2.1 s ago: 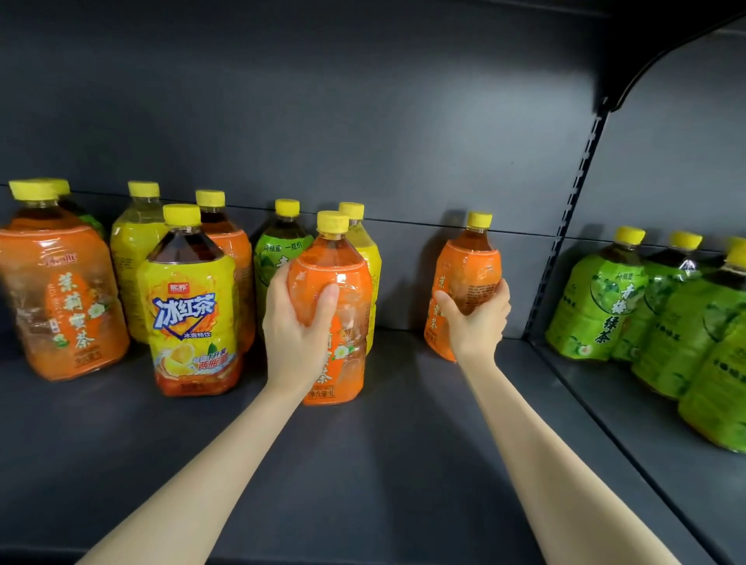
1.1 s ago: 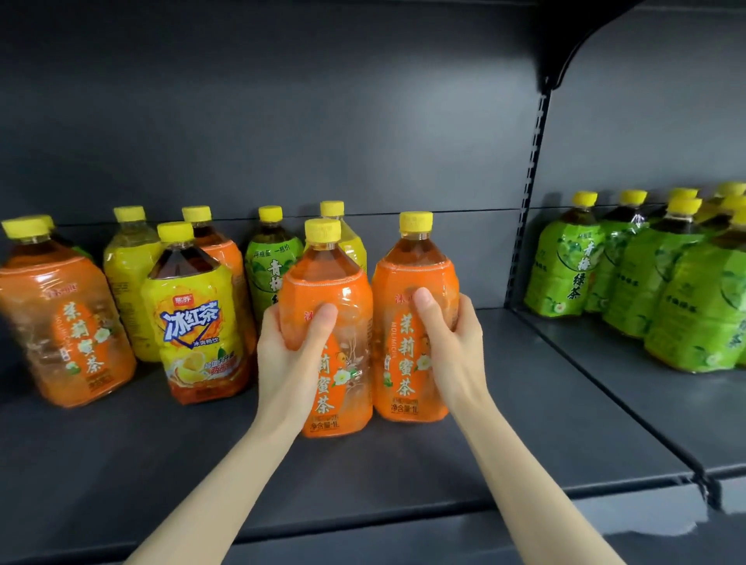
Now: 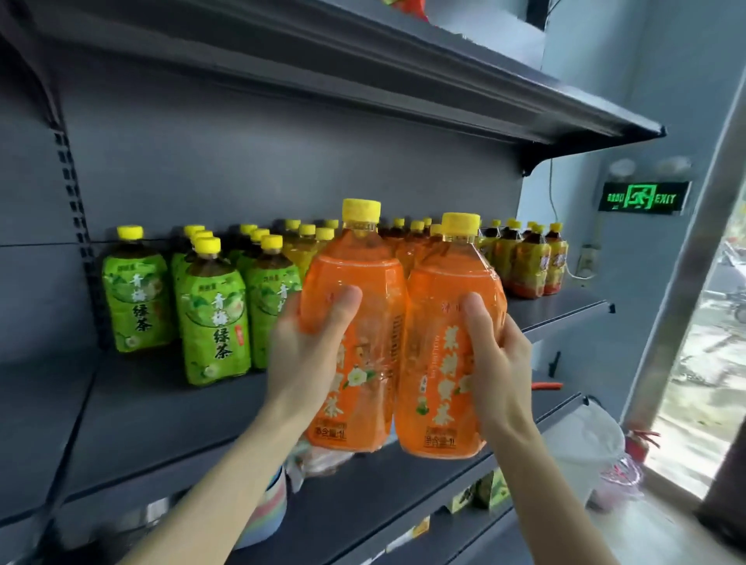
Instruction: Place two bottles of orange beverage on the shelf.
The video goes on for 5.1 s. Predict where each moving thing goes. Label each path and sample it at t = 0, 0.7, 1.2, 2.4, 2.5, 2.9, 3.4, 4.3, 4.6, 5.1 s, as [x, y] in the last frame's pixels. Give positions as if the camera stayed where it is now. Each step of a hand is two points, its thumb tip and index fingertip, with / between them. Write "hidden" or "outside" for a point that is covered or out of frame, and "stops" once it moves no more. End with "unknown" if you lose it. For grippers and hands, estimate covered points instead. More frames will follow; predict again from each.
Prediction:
orange jasmine tea bottle: [353, 332] [534, 275] [528, 268] [484, 256] [483, 256] [475, 258] [476, 258] [473, 234] stops
orange jasmine tea bottle: [451, 341] [578, 283] [554, 270] [526, 263] [527, 263] [525, 263] [526, 263] [505, 263] [496, 263] [496, 263]
left hand: [354, 295]/[348, 289] [542, 252]/[525, 254] [529, 252]/[504, 251] [484, 244]/[459, 246] [483, 245]/[453, 246] [468, 249]/[450, 247] [471, 248]/[450, 247] [500, 246]/[474, 238] [489, 248]/[471, 238] [489, 250]/[471, 239]
right hand: [467, 301]/[451, 313] [595, 259]/[575, 270] [565, 252]/[548, 262] [535, 251]/[518, 252] [537, 251]/[519, 253] [536, 252]/[519, 253] [533, 252]/[520, 252] [508, 259]/[494, 251] [500, 267]/[485, 252] [500, 266]/[486, 252]

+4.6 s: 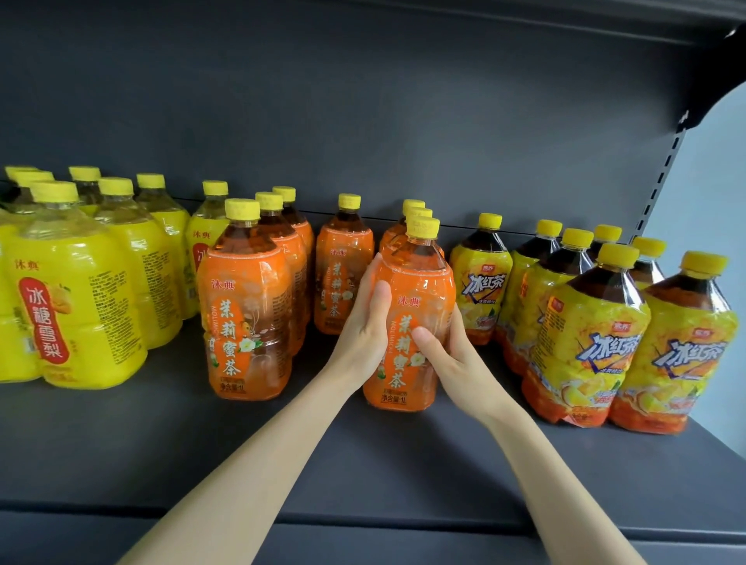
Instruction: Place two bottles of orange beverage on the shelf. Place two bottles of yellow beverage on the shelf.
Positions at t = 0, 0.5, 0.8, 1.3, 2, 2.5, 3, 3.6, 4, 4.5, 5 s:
left hand: [382, 279]/[383, 248] [386, 284]/[387, 251] [394, 280]/[388, 256] [167, 288]/[200, 276] unknown
right hand: [413, 332]/[427, 285] [415, 329]/[424, 288] [415, 328]/[435, 292] [322, 282]/[326, 263] outside outside outside outside outside outside outside

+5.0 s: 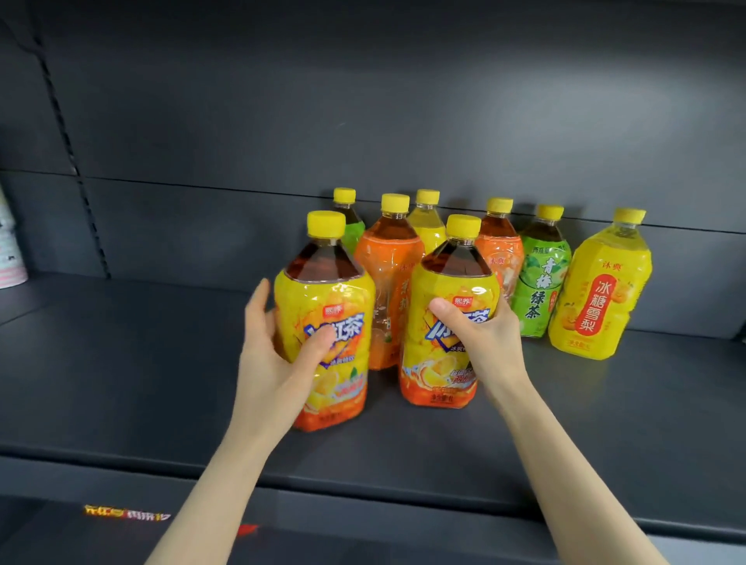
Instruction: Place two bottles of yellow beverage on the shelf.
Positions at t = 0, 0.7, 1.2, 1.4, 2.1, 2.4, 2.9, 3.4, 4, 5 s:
yellow-label iced tea bottle: [450, 316] outside hidden hidden hidden hidden outside outside outside outside
yellow-label iced tea bottle: [324, 325] [626, 406] hidden hidden hidden hidden outside outside outside outside
left hand: [339, 325]/[279, 271] [679, 398]/[610, 335] unknown
right hand: [431, 305]/[448, 283] outside unknown

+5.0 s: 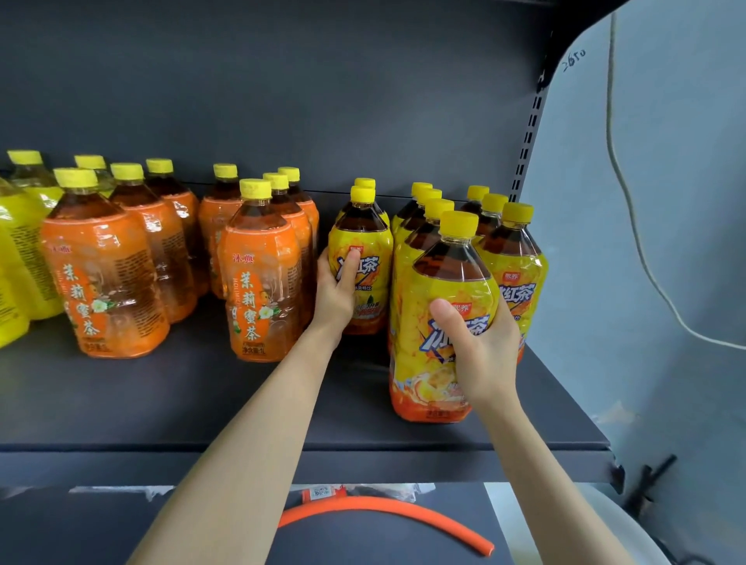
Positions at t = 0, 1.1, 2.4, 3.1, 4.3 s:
yellow-label iced tea bottle: [444, 323] [393, 328] [355, 284] [355, 283] [171, 317]
yellow-label iced tea bottle: [360, 263] [361, 222] stops
left hand: [354, 253]/[341, 242] [348, 302]/[356, 269] [357, 274]/[336, 250] [358, 274]/[336, 253] outside
right hand: [434, 302]/[449, 281] [398, 300]/[428, 278] [411, 279]/[438, 227] [411, 281]/[438, 229] outside

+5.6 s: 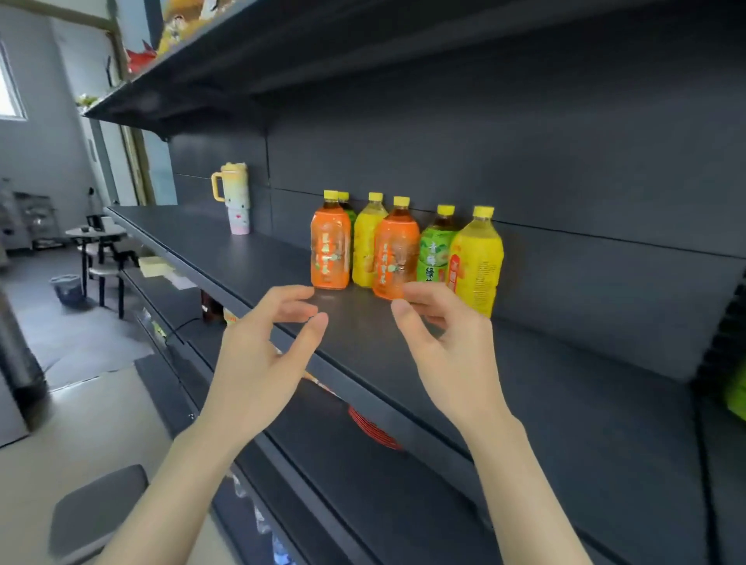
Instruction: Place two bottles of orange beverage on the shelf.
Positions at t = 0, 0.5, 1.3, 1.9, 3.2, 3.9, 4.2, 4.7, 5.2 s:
orange jasmine tea bottle: [330, 242] [330, 242] [325, 240] [285, 237] [288, 327] hidden hidden hidden hidden
orange jasmine tea bottle: [396, 250] [396, 250] [395, 251] [316, 247] [386, 425] hidden hidden hidden hidden
left hand: [322, 315]/[323, 291] [301, 237]/[301, 225] [329, 220]/[327, 203] [278, 218]/[293, 203] [254, 288]/[313, 308] unknown
right hand: [396, 301]/[395, 287] [337, 240]/[342, 238] [371, 224]/[408, 210] [288, 221]/[321, 203] [295, 344]/[360, 382] unknown

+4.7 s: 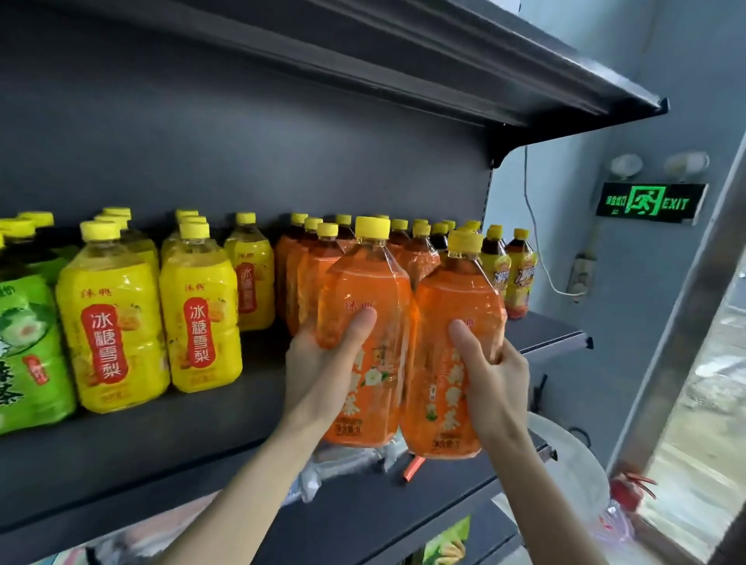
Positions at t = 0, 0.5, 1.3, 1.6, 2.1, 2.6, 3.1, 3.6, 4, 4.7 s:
orange jasmine tea bottle: [364, 337] [405, 300] [420, 298] [401, 291] [395, 285] [385, 281] [377, 273] [378, 252] stops
orange jasmine tea bottle: [452, 348] [457, 301] [467, 296] [463, 296] [462, 297] [461, 296] [460, 294] [434, 297] [398, 295] [383, 286]
left hand: [372, 312]/[360, 303] [410, 282]/[390, 283] [428, 325]/[383, 297] [404, 316]/[365, 291] [388, 322]/[377, 272] [374, 319]/[380, 256] [362, 289]/[373, 249] [346, 280]/[293, 264] [340, 285]/[306, 273] [338, 288]/[300, 275]
right hand: [454, 330]/[448, 330] [461, 286]/[449, 290] [475, 285]/[455, 284] [473, 284]/[451, 284] [474, 285]/[450, 283] [471, 286]/[449, 282] [468, 287]/[450, 281] [443, 291]/[431, 280] [404, 288]/[404, 285] [383, 304]/[405, 273]

